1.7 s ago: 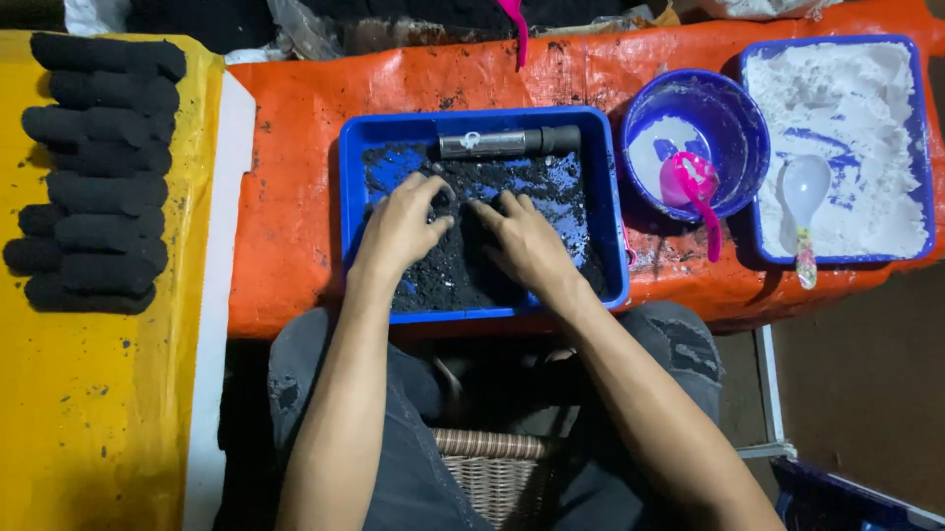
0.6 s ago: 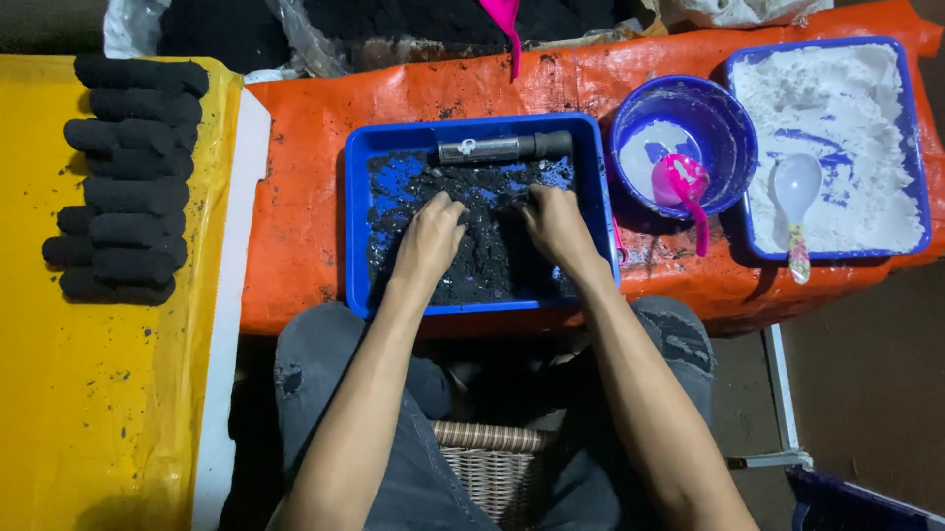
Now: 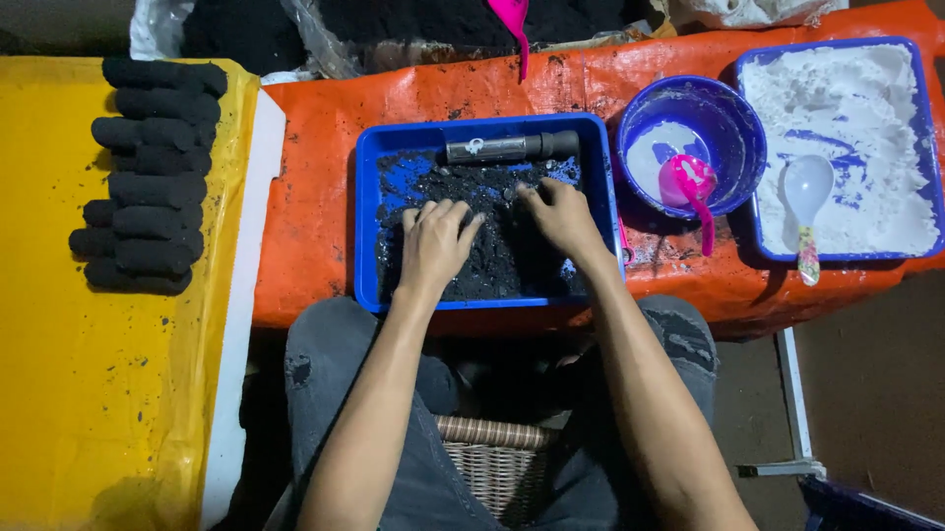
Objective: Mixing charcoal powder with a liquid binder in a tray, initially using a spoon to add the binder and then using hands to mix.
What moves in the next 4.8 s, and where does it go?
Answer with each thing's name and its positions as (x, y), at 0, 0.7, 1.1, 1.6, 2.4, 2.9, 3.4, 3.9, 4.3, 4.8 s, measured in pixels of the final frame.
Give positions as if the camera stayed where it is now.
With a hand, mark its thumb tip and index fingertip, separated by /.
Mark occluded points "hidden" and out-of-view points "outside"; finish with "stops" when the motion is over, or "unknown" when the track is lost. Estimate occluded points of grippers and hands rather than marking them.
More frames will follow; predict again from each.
black charcoal mixture: (490, 236) (483, 235) (480, 230) (481, 230) (468, 241) (476, 243) (481, 239) (503, 237) (494, 236) (493, 232)
left hand: (479, 220)/(467, 222) (446, 241)/(426, 213) (456, 268)/(432, 222) (453, 216)/(445, 218) (450, 219)/(454, 206) (461, 202)/(452, 222) (473, 280)/(447, 196) (495, 247)/(502, 195) (476, 225)/(474, 228) (472, 234)/(471, 193)
right hand: (523, 192)/(532, 203) (521, 185)/(530, 217) (516, 199)/(520, 207) (523, 186)/(530, 197) (471, 237)/(470, 214) (487, 196)/(501, 220) (520, 215)/(514, 204) (524, 187)/(530, 187) (524, 229)/(539, 225) (495, 283)/(500, 280)

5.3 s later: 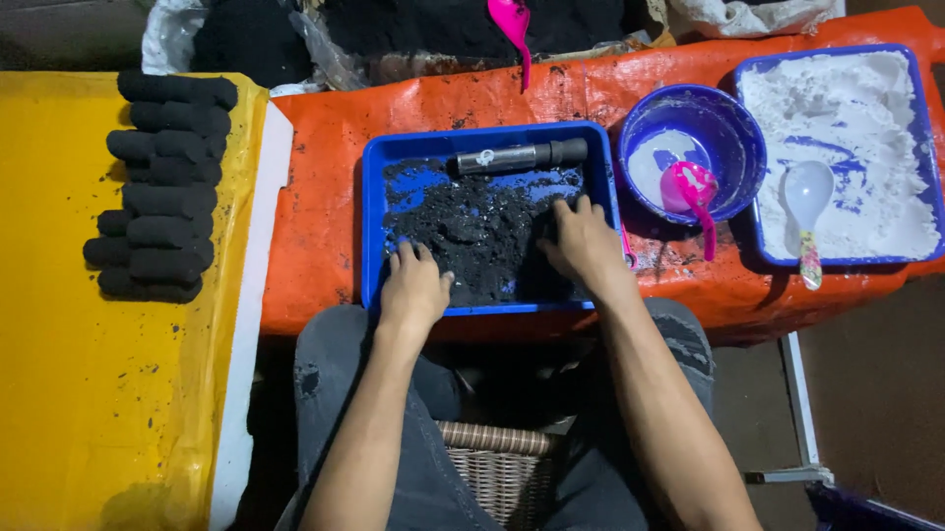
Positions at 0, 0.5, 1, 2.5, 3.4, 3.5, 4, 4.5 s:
black charcoal mixture: (484, 239) (476, 240) (481, 246) (477, 248) (466, 243) stops
left hand: (450, 277)/(420, 248) (459, 296)/(444, 270) (473, 246)/(464, 233) (466, 233)/(467, 215) (447, 210)/(437, 190) (440, 205)/(430, 185) (432, 203)/(428, 184) (437, 203)/(435, 189)
right hand: (544, 247)/(557, 214) (523, 281)/(517, 269) (494, 226)/(499, 231) (488, 234)/(486, 226) (449, 247)/(478, 181) (433, 254)/(461, 176) (434, 246)/(432, 226) (461, 197)/(464, 175)

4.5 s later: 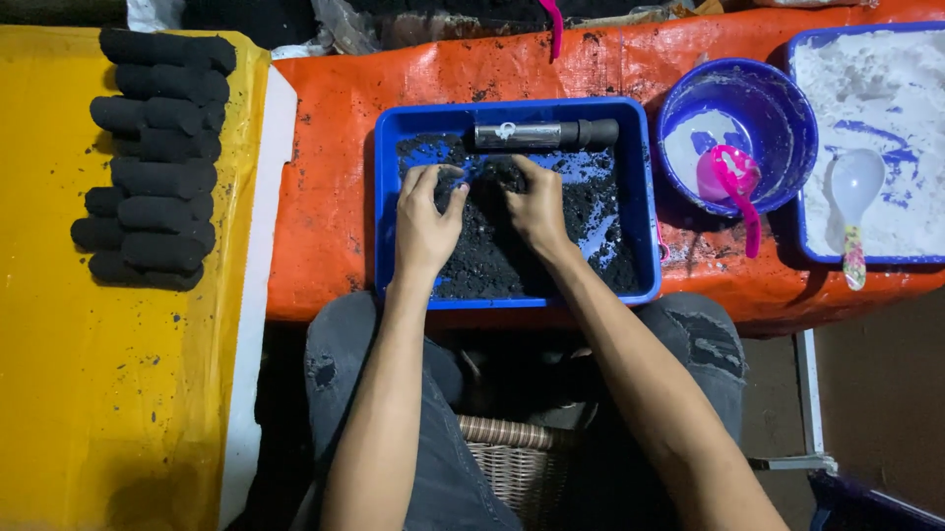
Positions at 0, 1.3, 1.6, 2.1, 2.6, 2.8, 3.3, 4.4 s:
black charcoal mixture: (490, 236) (547, 239) (552, 238) (528, 231) (505, 239) (496, 233) (500, 236) (517, 229)
left hand: (461, 189)/(459, 173) (522, 241)/(544, 202) (526, 213)/(536, 209) (526, 253)/(526, 179) (484, 217)/(481, 157) (467, 196)/(472, 140) (473, 179)/(447, 155) (523, 215)/(515, 190)
right hand: (486, 181)/(490, 156) (583, 199)/(593, 179) (591, 196)/(594, 179) (526, 266)/(545, 164) (500, 208)/(492, 189) (502, 207)/(503, 203) (475, 191)/(491, 162) (522, 266)/(519, 266)

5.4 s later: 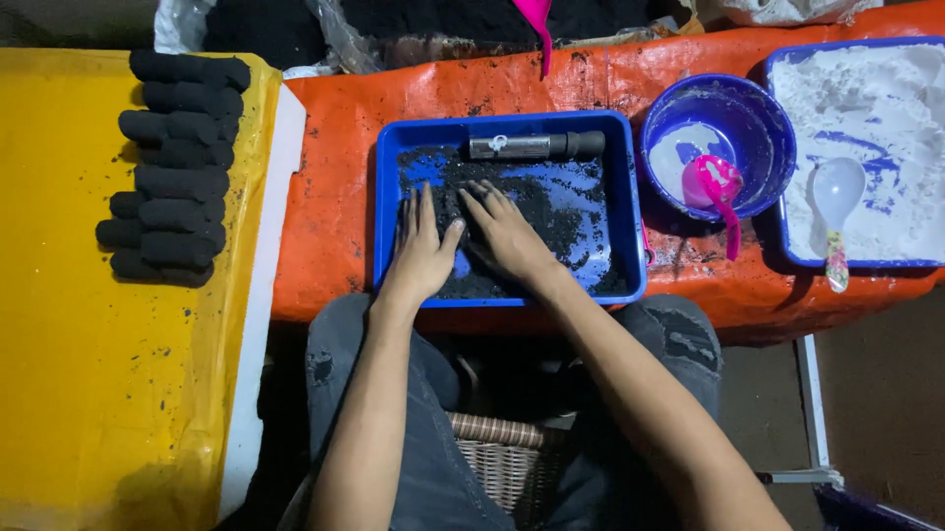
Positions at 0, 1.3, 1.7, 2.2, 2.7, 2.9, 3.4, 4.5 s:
black charcoal mixture: (480, 233) (535, 230) (540, 234) (520, 237) (505, 235) (498, 240) (494, 238) (536, 237)
left hand: (459, 219)/(426, 182) (530, 217)/(531, 192) (533, 212)/(521, 221) (485, 238)/(427, 213) (497, 263)/(488, 267) (460, 246)/(468, 235) (459, 223)/(453, 204) (516, 219)/(511, 225)
right hand: (469, 243)/(458, 191) (558, 168)/(565, 165) (568, 173)/(567, 166) (562, 187)/(560, 174) (492, 255)/(487, 188) (489, 232)/(478, 208) (499, 222)/(505, 222) (568, 175)/(571, 162)

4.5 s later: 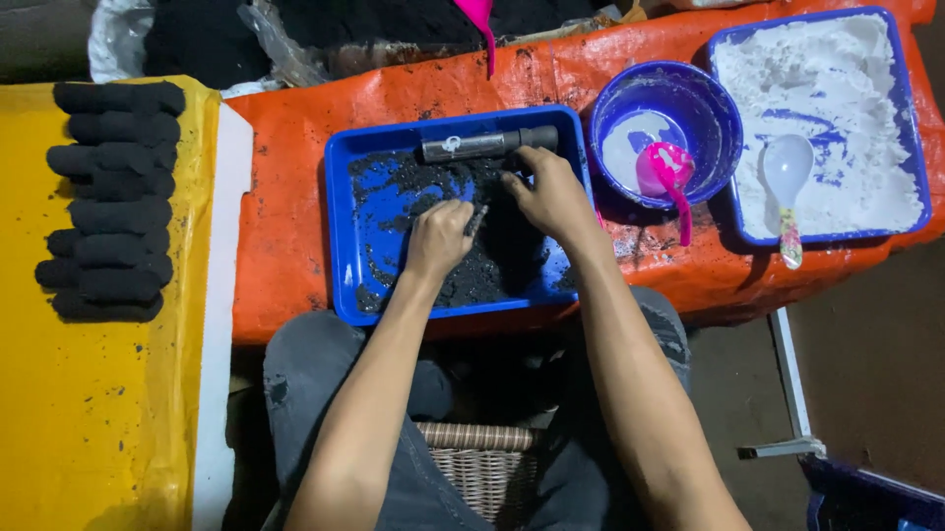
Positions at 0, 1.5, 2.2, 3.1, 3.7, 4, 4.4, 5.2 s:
black charcoal mixture: (487, 239) (451, 246) (453, 243) (429, 245) (449, 243) (465, 249) (476, 248) (435, 246)
left hand: (470, 222)/(465, 228) (415, 223)/(413, 199) (414, 222)/(400, 190) (398, 209)/(377, 185) (417, 199)/(396, 171) (488, 253)/(475, 198) (467, 239)/(461, 243) (386, 217)/(398, 179)
right hand: (508, 176)/(511, 162) (460, 166)/(478, 202) (478, 201)/(485, 161) (426, 242)/(428, 230) (455, 182)/(455, 184) (485, 163)/(492, 155) (486, 165)/(492, 153) (394, 265)/(405, 186)

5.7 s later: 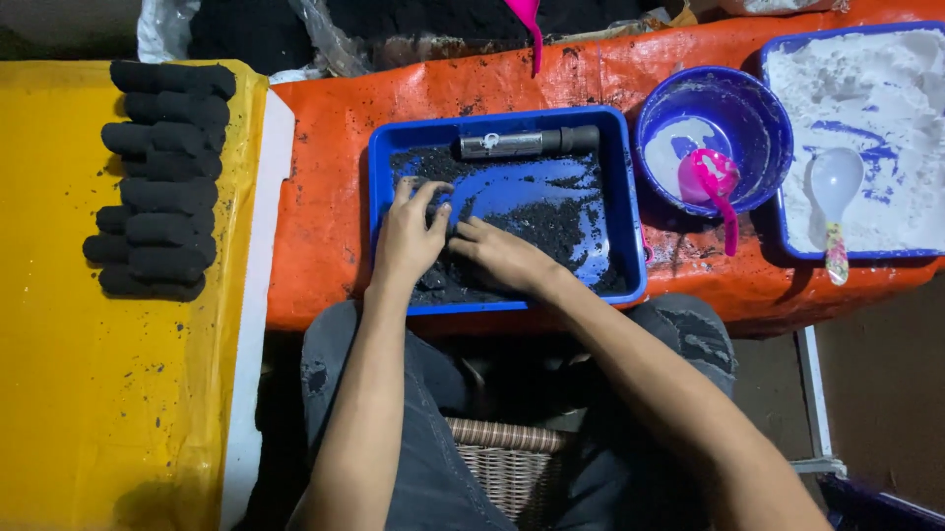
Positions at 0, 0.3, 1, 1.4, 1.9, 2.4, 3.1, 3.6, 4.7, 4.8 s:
black charcoal mixture: (472, 248) (476, 244) (486, 241) (488, 237) (517, 241) (517, 239) (496, 235) (486, 231) (508, 228) (513, 226)
metal tube mold with black end: (529, 143) (529, 143) (529, 143) (529, 143) (553, 151) (545, 148) stops
left hand: (447, 209)/(452, 190) (449, 204)/(454, 187) (455, 207)/(460, 188) (454, 199)/(431, 159) (504, 217)/(486, 173) (495, 204)/(487, 199) (475, 221)/(456, 225) (447, 196)/(431, 203) (521, 238)/(451, 185) (528, 237)/(474, 182)
right hand: (475, 270)/(449, 248) (481, 227)/(488, 230) (512, 161)/(516, 193) (518, 191)/(527, 177) (542, 184)/(545, 166) (534, 186)/(536, 170) (454, 291)/(496, 231) (446, 269)/(438, 262) (507, 256)/(541, 193) (500, 260)/(539, 198)

